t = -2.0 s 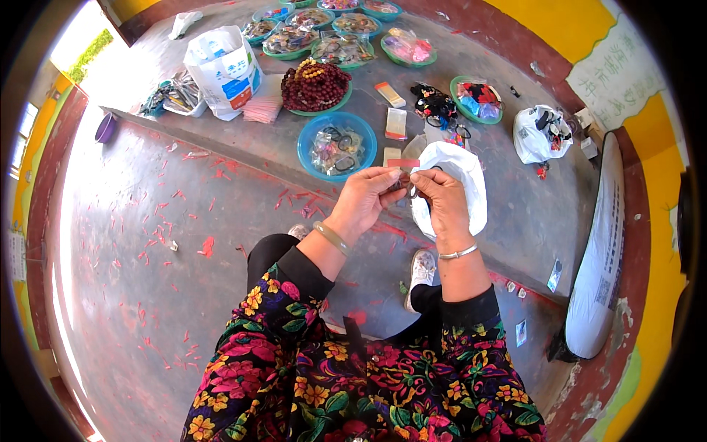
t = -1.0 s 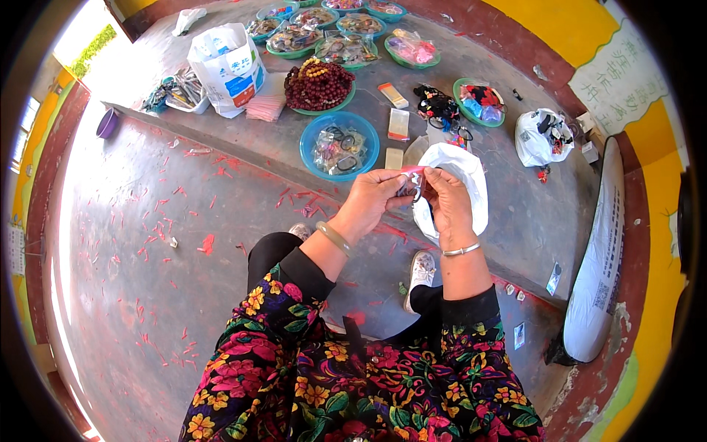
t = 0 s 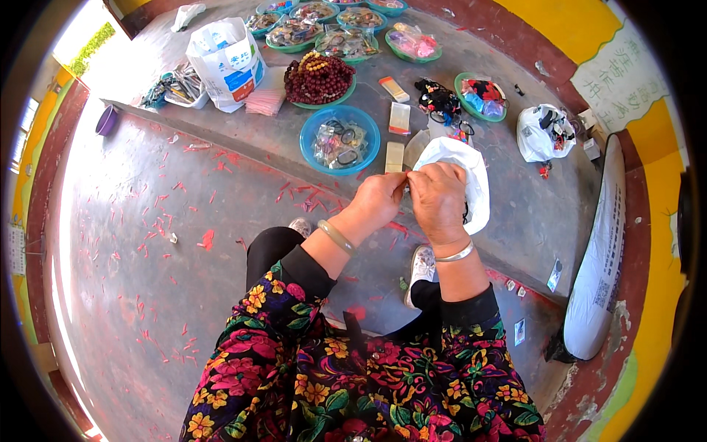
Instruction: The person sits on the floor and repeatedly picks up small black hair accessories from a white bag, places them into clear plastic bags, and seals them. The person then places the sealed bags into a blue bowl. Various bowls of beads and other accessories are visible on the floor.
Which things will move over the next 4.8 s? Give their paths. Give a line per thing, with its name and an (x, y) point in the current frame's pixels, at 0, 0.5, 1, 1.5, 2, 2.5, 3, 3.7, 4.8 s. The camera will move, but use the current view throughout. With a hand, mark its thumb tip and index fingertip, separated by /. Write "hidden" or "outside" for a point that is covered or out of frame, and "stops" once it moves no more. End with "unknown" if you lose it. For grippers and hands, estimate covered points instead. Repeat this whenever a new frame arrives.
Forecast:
clear plastic bag with hair tie: (405, 187) hidden hidden hidden (407, 185) (376, 172) (361, 154) (368, 161) (396, 178)
left hand: (403, 185)/(411, 177) (403, 191)/(413, 184) (405, 189)/(411, 183) (403, 185)/(410, 177) (403, 183)/(408, 176) (370, 151)/(379, 154) (351, 138)/(361, 141) (359, 144)/(369, 145) (388, 160)/(398, 163)
right hand: (414, 179)/(415, 179) (415, 182)/(417, 184) (415, 182)/(418, 181) (415, 182)/(417, 176) (419, 178)/(421, 177) (437, 166)/(437, 164) (407, 198)/(405, 188) (409, 202)/(400, 196) (411, 175)/(408, 168)

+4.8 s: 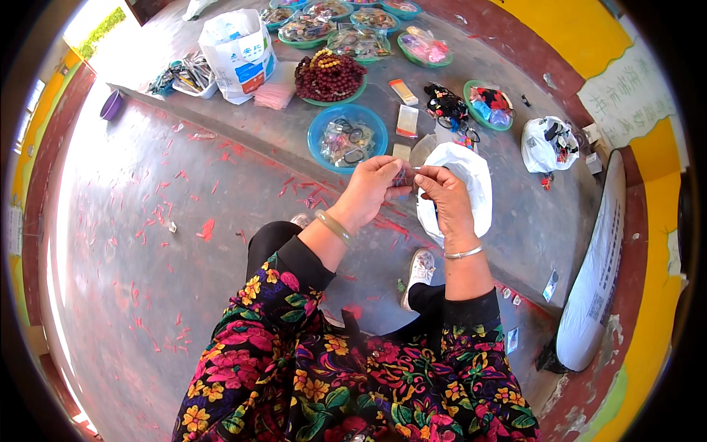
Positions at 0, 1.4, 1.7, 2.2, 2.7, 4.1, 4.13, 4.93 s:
clear plastic bag with hair tie: (404, 179) (412, 188) stops
left hand: (398, 161)/(407, 165) (407, 171)/(413, 173) (401, 169)/(409, 172) (405, 170)/(413, 171) (406, 166)/(412, 165) (408, 174)/(411, 177) stops

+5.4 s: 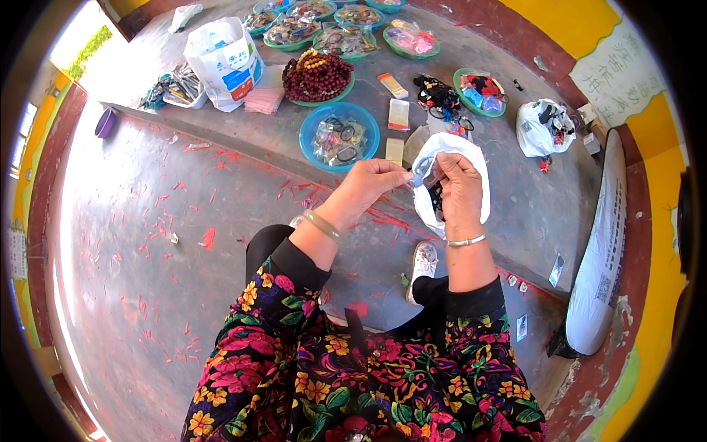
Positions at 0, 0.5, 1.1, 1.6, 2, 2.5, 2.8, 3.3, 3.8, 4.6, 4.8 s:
clear plastic bag with hair tie: (423, 171) (431, 171) (427, 167) (429, 166) (424, 167) (423, 168) (425, 166) (410, 156) (417, 153) (412, 158) (407, 167)
left hand: (407, 173)/(410, 175) (411, 176)/(412, 181) (408, 178)/(411, 178) (407, 173)/(411, 173) (409, 175)/(410, 177) (406, 174)/(408, 176) (407, 173)/(411, 173) (396, 165)/(397, 150) (389, 160)/(391, 144) (392, 161)/(397, 166) (392, 157)/(398, 164)
right hand: (440, 157)/(439, 158) (455, 155)/(455, 157) (453, 153)/(452, 158) (457, 152)/(453, 155) (448, 154)/(446, 156) (447, 151)/(444, 152) (449, 153)/(445, 153) (452, 146)/(432, 152) (441, 153)/(432, 155) (436, 156)/(428, 157) (431, 160)/(423, 162)

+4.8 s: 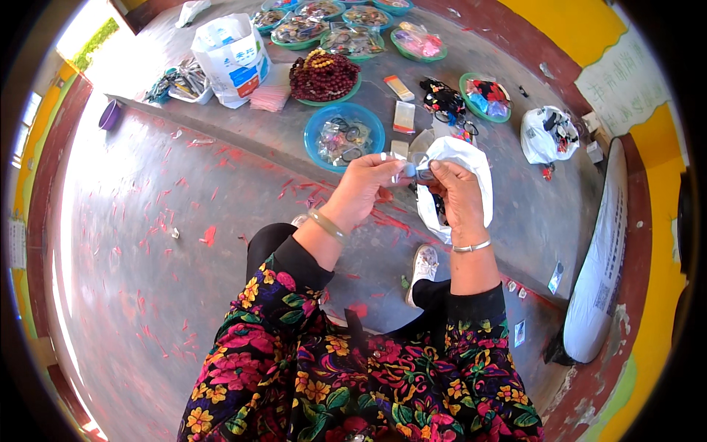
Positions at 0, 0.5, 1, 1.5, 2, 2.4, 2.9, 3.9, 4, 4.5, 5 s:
stack of clear bags with red edges: (399, 150) (399, 150) (399, 150) (399, 150) (399, 150) (406, 149) (391, 151) (423, 179) (435, 185) (445, 183) (436, 192)
left hand: (399, 160)/(404, 167) (398, 173)/(400, 180) (371, 154)/(376, 154) (339, 138)/(344, 131) (344, 150)/(353, 144) (343, 150)/(356, 146) (350, 154)/(363, 152) (414, 173)/(420, 166) (424, 182)/(429, 175) (439, 191)/(444, 176) (433, 205)/(440, 185)
right hand: (437, 164)/(430, 166) (440, 168)/(434, 171) (449, 161)/(441, 161) (436, 163)/(429, 164) (388, 173)/(394, 174) (395, 176)/(407, 171) (398, 173)/(399, 178) (433, 185)/(435, 187) (439, 181)/(441, 185) (455, 179)/(453, 182) (457, 176)/(453, 177)

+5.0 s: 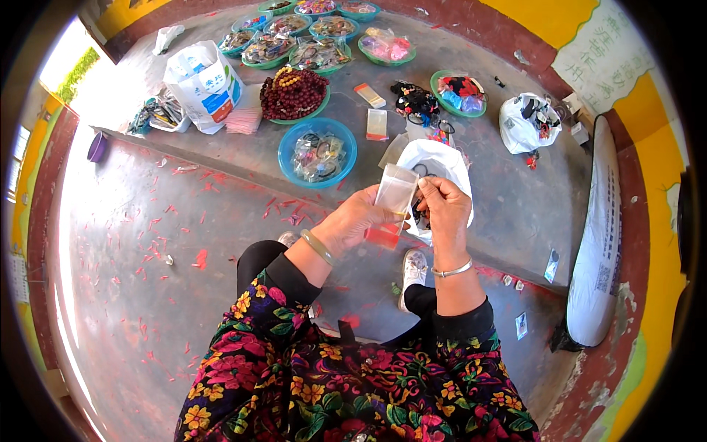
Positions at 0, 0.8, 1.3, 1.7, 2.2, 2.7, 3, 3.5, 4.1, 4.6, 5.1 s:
stack of clear bags with red edges: (392, 203) (381, 211) (358, 220) (372, 166) stops
empty clear bag with red strip: hidden (451, 175) (457, 172) (444, 180) (399, 187) (390, 180) (394, 177) (396, 177) (397, 183) (393, 174) (387, 174)
left hand: (400, 214)/(407, 192) (384, 222)/(393, 205) (357, 225)/(362, 220) (384, 176)/(378, 149) (382, 189)/(387, 183) (383, 187)/(385, 187) (383, 184)/(387, 183) (384, 187)/(388, 183) (380, 186)/(386, 180) (400, 191)/(407, 186) (385, 182)/(393, 187)
right hand: (423, 181)/(419, 183) (486, 168)/(480, 169) (488, 169)/(484, 173) (474, 169)/(468, 172) (418, 180)/(412, 185) (398, 198)/(397, 199) (401, 197)/(401, 198) (401, 196)/(403, 199) (400, 195)/(408, 198) (406, 192)/(416, 193) (404, 191)/(413, 181)

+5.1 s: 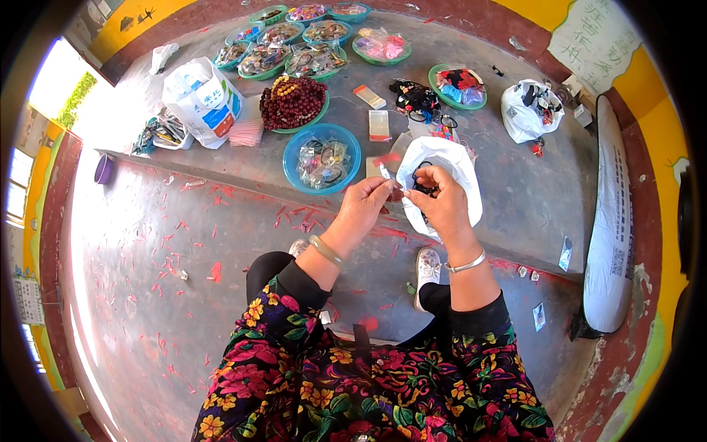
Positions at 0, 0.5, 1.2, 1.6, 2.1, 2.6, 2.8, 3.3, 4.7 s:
empty clear bag with red strip: (390, 176) (399, 180) (403, 176) (405, 177) (403, 178) (392, 207) (398, 227) (410, 197) (415, 187)
left hand: (389, 183)/(398, 188) (393, 187)/(399, 190) (388, 180)/(394, 185) (393, 186)/(399, 185) (392, 189)/(401, 184) (383, 190)/(391, 191) (389, 215)/(394, 213) (382, 186)/(384, 187) (387, 188)/(391, 190)
right hand: (409, 191)/(417, 180) (411, 196)/(408, 194) (409, 195)/(406, 194) (412, 193)/(410, 192) (408, 197)/(410, 197) (404, 221)/(409, 221) (409, 231)/(413, 227) (425, 191)/(422, 181) (437, 173)/(429, 167)

